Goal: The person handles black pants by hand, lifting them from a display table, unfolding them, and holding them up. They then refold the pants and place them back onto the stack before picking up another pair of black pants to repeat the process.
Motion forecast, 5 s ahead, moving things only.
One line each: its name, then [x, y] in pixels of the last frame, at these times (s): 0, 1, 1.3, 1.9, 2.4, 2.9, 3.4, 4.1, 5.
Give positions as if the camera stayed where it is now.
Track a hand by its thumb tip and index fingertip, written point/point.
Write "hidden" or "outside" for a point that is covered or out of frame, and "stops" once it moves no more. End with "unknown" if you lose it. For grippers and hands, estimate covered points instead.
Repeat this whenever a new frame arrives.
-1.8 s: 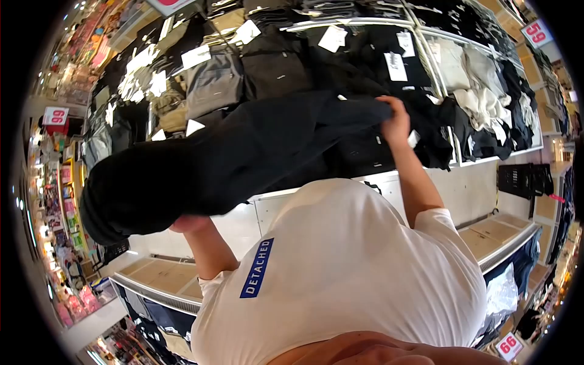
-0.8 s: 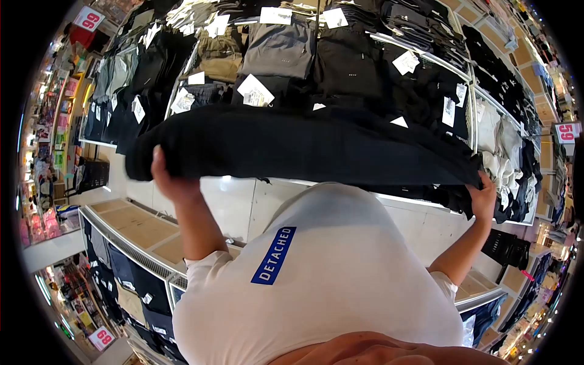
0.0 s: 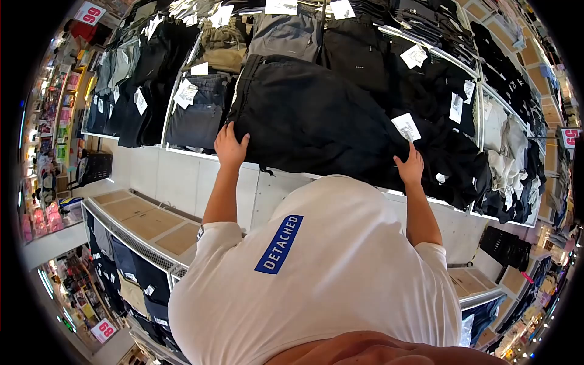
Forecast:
black pants: [315, 123] [335, 124] [337, 127] [361, 128] [349, 124] [332, 115] [354, 103] [339, 118] [347, 124]
left hand: [246, 135]/[232, 121] [274, 71]/[278, 61] [259, 68]/[263, 60] [224, 62]/[225, 55] [243, 79]/[232, 71] [232, 65]/[230, 71] [221, 60]/[223, 59] [238, 82]/[231, 74] [233, 147]/[216, 142]
right hand: [397, 157]/[410, 144] [405, 140]/[408, 138] [419, 166]/[421, 150] [478, 165]/[479, 157] [440, 145]/[447, 138] [440, 132]/[448, 133] [476, 125]/[476, 127] [410, 132]/[410, 127] [461, 188]/[460, 183]

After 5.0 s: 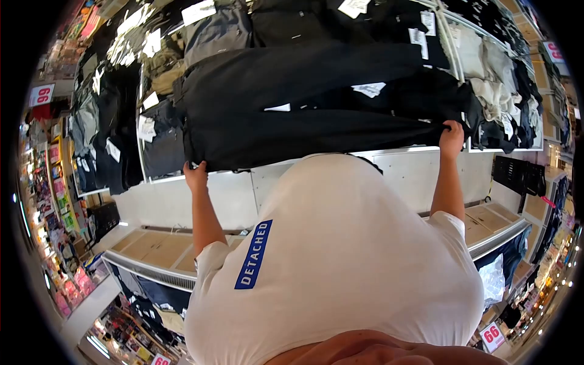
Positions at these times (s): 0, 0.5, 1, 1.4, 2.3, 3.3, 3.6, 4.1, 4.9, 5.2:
black pants: [297, 100] [320, 93] [321, 96] [341, 98] [338, 100] [324, 91] [322, 92] [303, 95] [317, 92] [297, 95]
left hand: [203, 161]/[187, 161] [196, 168]/[186, 169] [241, 164]/[236, 170] [345, 147]/[343, 127] [304, 171]/[297, 150] [321, 105]/[319, 102] [320, 104]/[323, 100] [220, 146]/[209, 141] [194, 169]/[185, 163] [188, 168]/[192, 173]
right hand: [448, 129]/[446, 123] [443, 113]/[442, 108] [419, 119]/[423, 114] [444, 98]/[442, 97] [439, 108]/[439, 94] [447, 122]/[449, 112] [432, 129]/[436, 121] [422, 135]/[431, 122] [438, 117]/[434, 101] [435, 117]/[431, 108]

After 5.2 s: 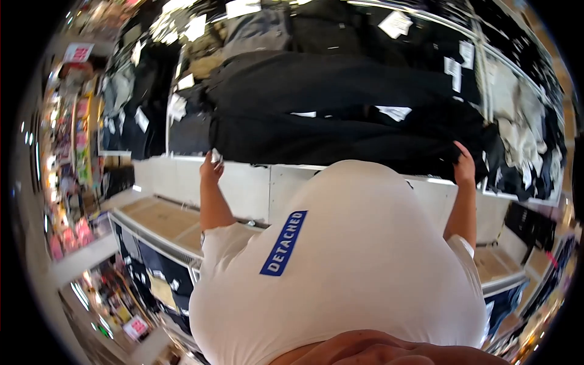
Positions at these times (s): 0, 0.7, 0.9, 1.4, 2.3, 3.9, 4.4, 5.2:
black pants: [324, 105] [317, 104] [324, 103] [337, 102] [337, 78] [337, 82] [342, 130] [345, 135]
left hand: [210, 152]/[213, 157] [212, 137]/[212, 137] [200, 134]/[198, 132] [190, 134]/[186, 127] [212, 85]/[207, 90] [181, 108]/[186, 103] [211, 130]/[215, 129] [281, 128]/[278, 113]
right hand: [454, 152]/[453, 142] [463, 143]/[460, 136] [469, 140]/[467, 132] [473, 138]/[473, 130] [449, 83]/[451, 83] [484, 115]/[490, 108] [445, 153]/[449, 149] [436, 161]/[436, 158]

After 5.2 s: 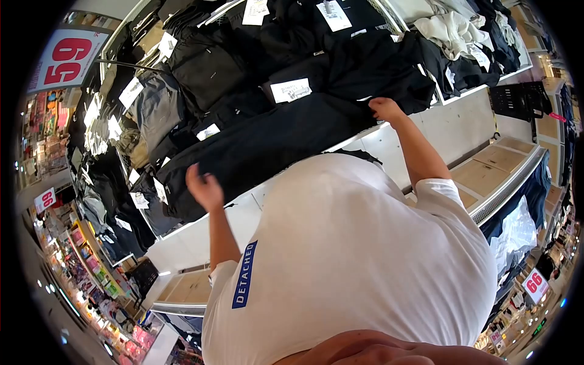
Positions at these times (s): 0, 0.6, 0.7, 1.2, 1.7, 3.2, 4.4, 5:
black pants: [269, 141] [271, 144] [269, 146] [271, 140] [269, 137] [264, 146] [202, 178] [198, 186]
left hand: [207, 176]/[198, 166] [331, 117]/[340, 93] [335, 117]/[349, 101] [348, 102]/[349, 95] [359, 99]/[355, 84] [198, 200]/[190, 199] [165, 210]/[169, 210] [144, 222]/[138, 215]
right hand: [370, 107]/[370, 104] [366, 115]/[362, 106] [368, 120]/[362, 109] [367, 119]/[368, 100] [366, 96]/[366, 92] [362, 103]/[365, 103] [222, 175]/[243, 168] [308, 117]/[304, 107]

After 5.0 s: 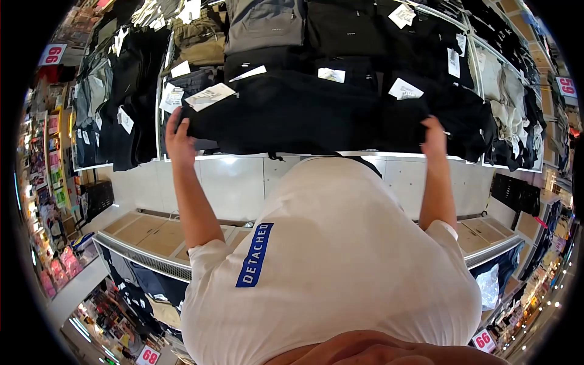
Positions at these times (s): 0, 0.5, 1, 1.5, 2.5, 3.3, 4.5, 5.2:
black pants: [306, 114] [356, 114] [378, 132] [381, 132] [356, 101] [363, 89] [291, 96] [278, 96]
left hand: [187, 119]/[181, 106] [137, 120]/[142, 105] [155, 158]/[157, 143] [144, 145]/[153, 135] [312, 76]/[316, 61] [254, 99]/[243, 88] [215, 109]/[217, 107] [213, 120]/[213, 113]
right hand: [425, 120]/[422, 111] [502, 135]/[496, 117] [492, 122]/[494, 115] [495, 114]/[495, 108] [464, 106]/[468, 108] [459, 100]/[458, 101] [313, 94]/[330, 92] [301, 96]/[309, 95]

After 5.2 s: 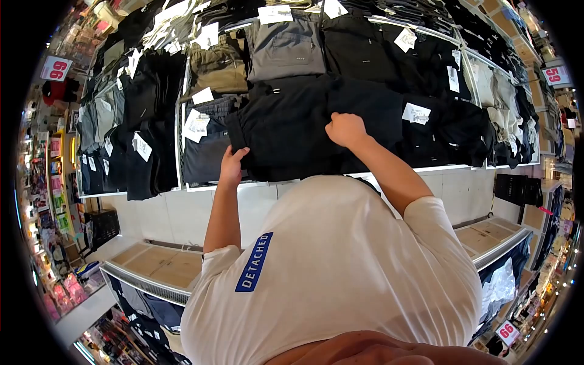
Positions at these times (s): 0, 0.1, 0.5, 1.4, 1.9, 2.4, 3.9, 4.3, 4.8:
black pants: [312, 123] [312, 124] [313, 124] [328, 119] [339, 123] [348, 121] [358, 125] [355, 122] [335, 125]
left hand: [247, 148]/[245, 141] [247, 149]/[245, 142] [247, 148]/[238, 141] [360, 148]/[364, 141] [374, 133]/[357, 128] [323, 118]/[313, 106] [397, 85]/[394, 84] [404, 99]/[407, 93] [328, 115]/[316, 110]
right hand: [334, 123]/[340, 122] [332, 122]/[337, 119] [341, 99]/[340, 90] [388, 138]/[384, 128] [414, 107]/[409, 103] [396, 97]/[390, 87] [403, 144]/[401, 142] [402, 137]/[404, 137] [394, 122]/[393, 119]

